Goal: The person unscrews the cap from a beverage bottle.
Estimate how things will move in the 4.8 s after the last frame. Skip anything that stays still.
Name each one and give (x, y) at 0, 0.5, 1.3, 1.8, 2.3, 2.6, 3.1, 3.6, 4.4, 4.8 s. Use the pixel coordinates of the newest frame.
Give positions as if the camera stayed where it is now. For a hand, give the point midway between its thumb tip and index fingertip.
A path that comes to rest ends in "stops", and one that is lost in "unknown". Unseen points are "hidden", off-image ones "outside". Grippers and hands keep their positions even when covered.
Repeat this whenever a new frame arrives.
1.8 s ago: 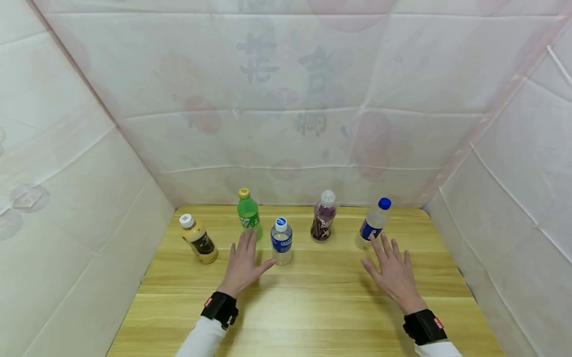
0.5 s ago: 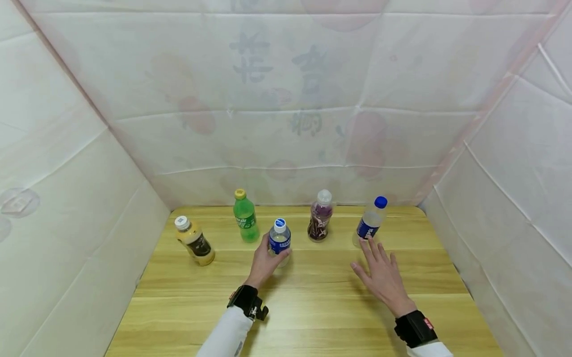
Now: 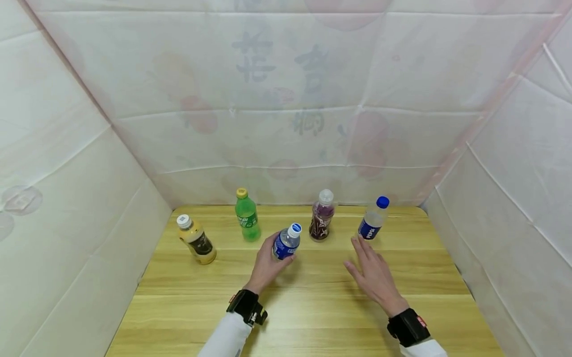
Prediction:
clear bottle with blue and white label: (285, 246) (292, 253) (301, 260) (299, 260) stops
white bottle cap with blue top: (295, 229) (310, 239) (321, 247) (321, 246) stops
left hand: (282, 247) (290, 256) (297, 263) (296, 263) stops
right hand: (348, 253) (340, 249) (318, 246) (313, 248) stops

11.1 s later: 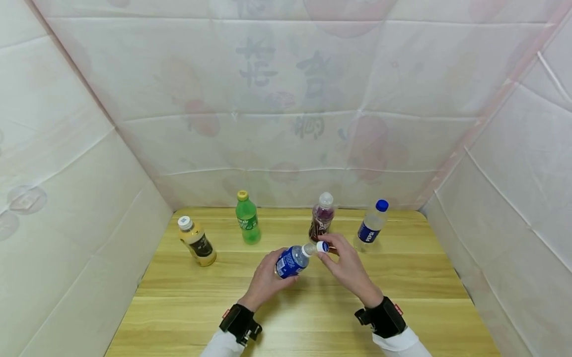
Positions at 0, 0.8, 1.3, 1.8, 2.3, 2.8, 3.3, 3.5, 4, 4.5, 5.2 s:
clear bottle with blue and white label: (291, 262) (282, 255) (283, 258) (283, 257) (284, 255) (279, 235) (279, 228) stops
white bottle cap with blue top: (323, 247) (344, 270) (346, 280) stops
left hand: (289, 266) (279, 259) (281, 262) (280, 261) (280, 258) (278, 235) (277, 229) (276, 228) (277, 227) (276, 227) (259, 240)
right hand: (315, 249) (338, 274) (341, 285) (342, 288) (342, 286) (343, 277) (344, 275) (344, 276) (340, 275) (337, 271) (333, 252)

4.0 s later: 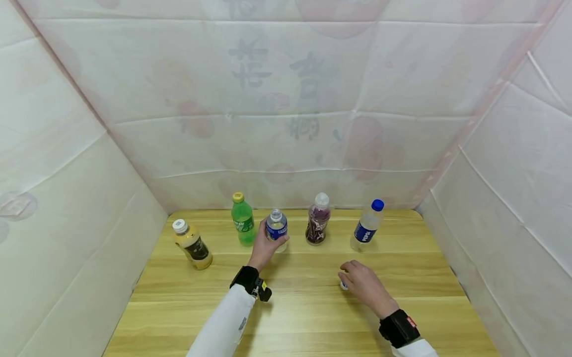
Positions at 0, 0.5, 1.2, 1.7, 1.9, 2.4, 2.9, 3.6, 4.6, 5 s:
purple-labelled bottle with white cap: (317, 221) (317, 221) (317, 221) (317, 221) (317, 221) (317, 221) (318, 221) (318, 221) (327, 225) (319, 238)
left hand: (274, 228) (272, 228) (255, 241) (253, 253) (254, 255) (252, 256) (248, 256) (245, 257) (253, 258) (265, 256)
right hand: (337, 276) (334, 272) (330, 252) (325, 243) (324, 237) (322, 221) (319, 212) (317, 211) (330, 214) (326, 225)

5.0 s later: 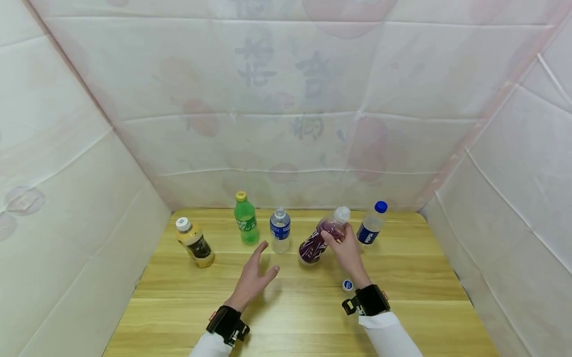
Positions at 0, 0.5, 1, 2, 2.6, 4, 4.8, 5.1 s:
purple-labelled bottle with white cap: (322, 239) (310, 252) (305, 254) (300, 255) (298, 258) (295, 263) stops
left hand: (267, 256) (280, 260) (292, 262) (289, 265) (287, 268) (293, 264) stops
right hand: (328, 226) (319, 239) (310, 244) (317, 240) (318, 232) (305, 242) stops

